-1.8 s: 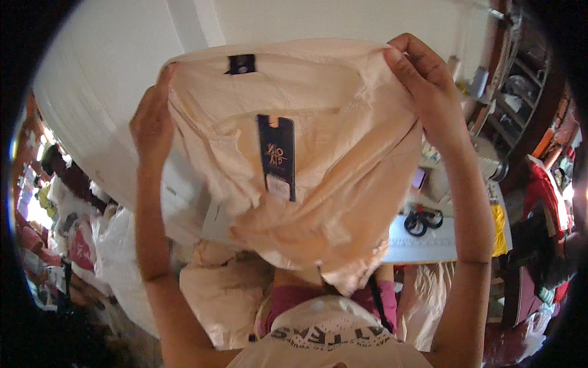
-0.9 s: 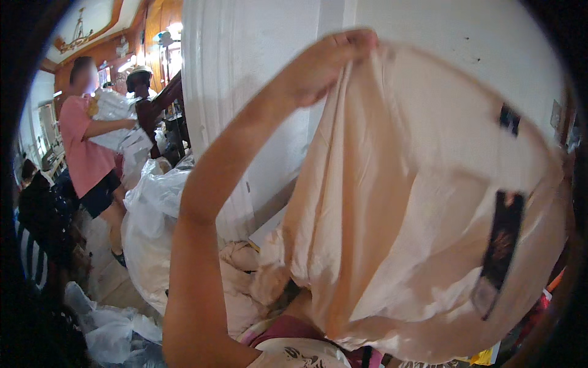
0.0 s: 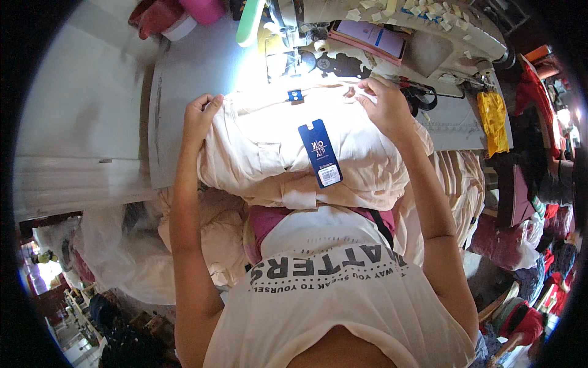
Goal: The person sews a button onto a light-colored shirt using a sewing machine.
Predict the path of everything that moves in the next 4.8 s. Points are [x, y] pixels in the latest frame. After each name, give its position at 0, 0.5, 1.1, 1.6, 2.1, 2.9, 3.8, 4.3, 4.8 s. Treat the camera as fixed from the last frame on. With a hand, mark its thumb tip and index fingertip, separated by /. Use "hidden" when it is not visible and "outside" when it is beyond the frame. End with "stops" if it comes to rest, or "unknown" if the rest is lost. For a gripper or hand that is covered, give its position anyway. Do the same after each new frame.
pale peach button-up shirt: [303, 149] [304, 156] [296, 159] [177, 203] [305, 160] [320, 140] [319, 158] [259, 131] [290, 137]
left hand: [223, 96]/[220, 109] [209, 122]/[210, 118] [223, 117]/[219, 118] [46, 225]/[43, 216] [215, 98]/[212, 102] [285, 152]/[278, 131] [232, 199]/[225, 194] [131, 106]/[128, 96] [210, 88]/[213, 77]
right hand: [361, 95]/[363, 90] [362, 94]/[366, 91] [376, 78]/[378, 77] unknown

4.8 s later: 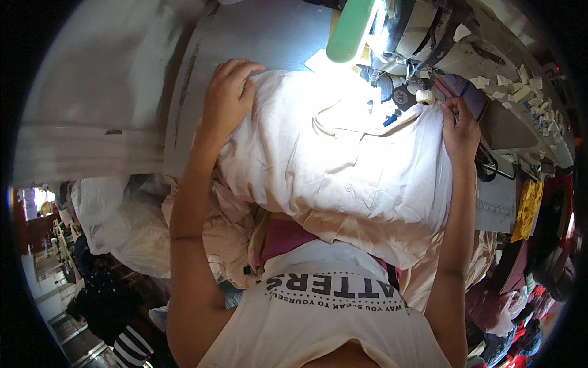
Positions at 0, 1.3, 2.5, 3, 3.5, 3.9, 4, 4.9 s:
pale peach button-up shirt: [335, 166] [346, 162] [347, 169] [348, 169] [348, 170] [347, 171] [347, 170] [353, 165]
left hand: [255, 78]/[262, 65] [296, 62]/[285, 59] [355, 132]/[353, 123] [361, 135]/[354, 125] [357, 132]/[355, 125] [353, 128]/[351, 123] [353, 128]/[352, 124] [358, 130]/[359, 120]
right hand: [445, 106]/[448, 103] [443, 95]/[445, 95] [369, 135]/[374, 131] [368, 134]/[373, 128] [369, 134]/[374, 130] [377, 131]/[378, 126] [375, 132]/[377, 126] [371, 134]/[374, 129]

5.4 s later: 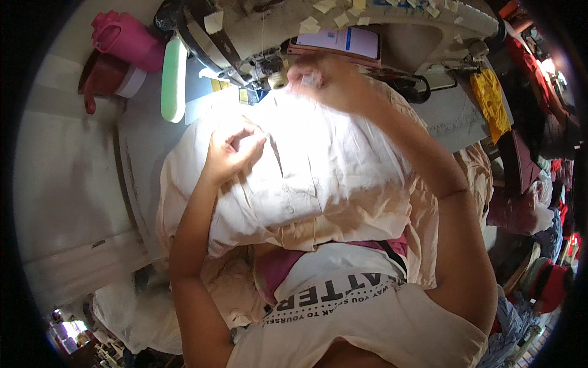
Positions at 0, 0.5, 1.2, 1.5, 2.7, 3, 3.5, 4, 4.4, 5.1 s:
pale peach button-up shirt: [294, 170] [297, 170] [294, 168] [293, 167] [315, 193] [315, 181] [320, 177] [312, 168] [306, 175] [298, 176]
left hand: [259, 139]/[257, 137] [257, 136]/[255, 134] [260, 137]/[258, 135] [258, 137]/[257, 135] [258, 139]/[256, 133] [258, 156]/[258, 151] [184, 176]/[178, 176] [243, 156]/[239, 150] [275, 149]/[272, 149] [271, 147]/[270, 143]
right hand: [290, 84]/[294, 75] [322, 7]/[326, 1] [321, 9]/[326, 4] [328, 9]/[334, 6] [287, 180]/[285, 190] [298, 108]/[303, 112] [393, 45]/[382, 27] [393, 51]/[381, 33] [385, 43]/[375, 35] [375, 44]/[367, 43]

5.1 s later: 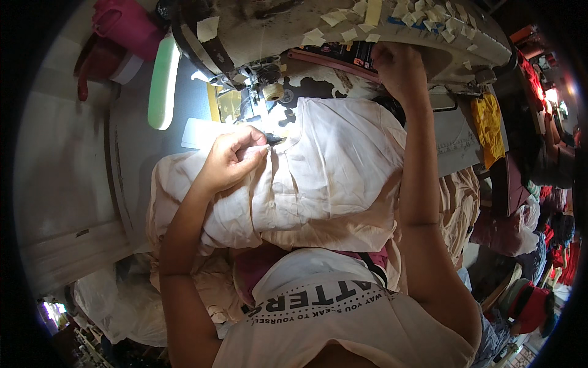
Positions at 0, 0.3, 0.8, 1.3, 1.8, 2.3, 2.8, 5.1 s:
left hand: [260, 153]/[260, 149] [254, 142]/[253, 138] [253, 135]/[252, 137] stops
right hand: [378, 58]/[371, 56] [280, 158]/[280, 152] [365, 77]/[365, 67] [392, 75]/[394, 49] [394, 69]/[397, 48] [378, 47]/[374, 39] [383, 47]/[383, 37] [362, 64]/[358, 60]

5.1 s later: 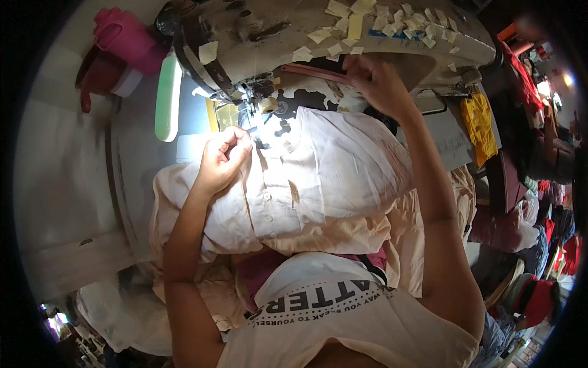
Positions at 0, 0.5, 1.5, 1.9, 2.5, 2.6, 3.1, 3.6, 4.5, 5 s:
pale peach button-up shirt: [285, 189] [265, 205] [273, 184] [269, 189] [268, 191] [268, 191] [267, 188] [263, 188] stops
left hand: [248, 147]/[247, 146] [237, 129]/[237, 130] [246, 121]/[249, 123] [251, 121]/[252, 124] [252, 124]/[249, 123] [252, 122]/[249, 122] [249, 125]/[246, 124] [244, 120]/[239, 120] [253, 130]/[243, 127] [253, 131]/[252, 121]
right hand: [350, 73]/[346, 69] [255, 191]/[255, 167] [263, 134]/[263, 129] [267, 118]/[271, 116] [274, 132]/[263, 127] [272, 132]/[260, 127] [275, 131]/[263, 125] [275, 134]/[264, 126] [266, 128]/[269, 119] [266, 130]/[269, 123]

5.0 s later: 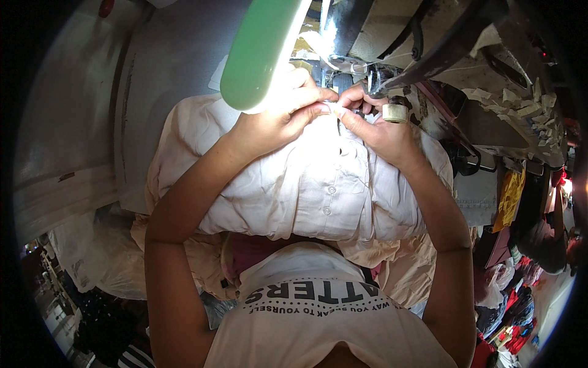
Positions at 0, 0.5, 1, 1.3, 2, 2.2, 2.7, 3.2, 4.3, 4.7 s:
pale peach button-up shirt: [308, 179] [306, 178] [305, 177] [307, 176] [304, 175] [305, 175] [301, 170] [302, 171] [294, 170] [299, 167]
left hand: [326, 109]/[330, 97] [325, 103]/[315, 101] [326, 96]/[313, 102] [321, 96]/[314, 93] [306, 112]/[318, 98] [306, 110]/[319, 98] [308, 104]/[319, 92] [308, 103]/[319, 91] [308, 103]/[315, 96] [312, 99]/[316, 93]
right hand: [340, 114]/[346, 107] [341, 108]/[344, 100] [346, 115]/[339, 105] [346, 117]/[337, 105] [341, 117]/[335, 104] [342, 117]/[334, 101] [344, 109]/[338, 96] [344, 103]/[337, 92] [416, 130]/[415, 119] [498, 163]/[512, 157]

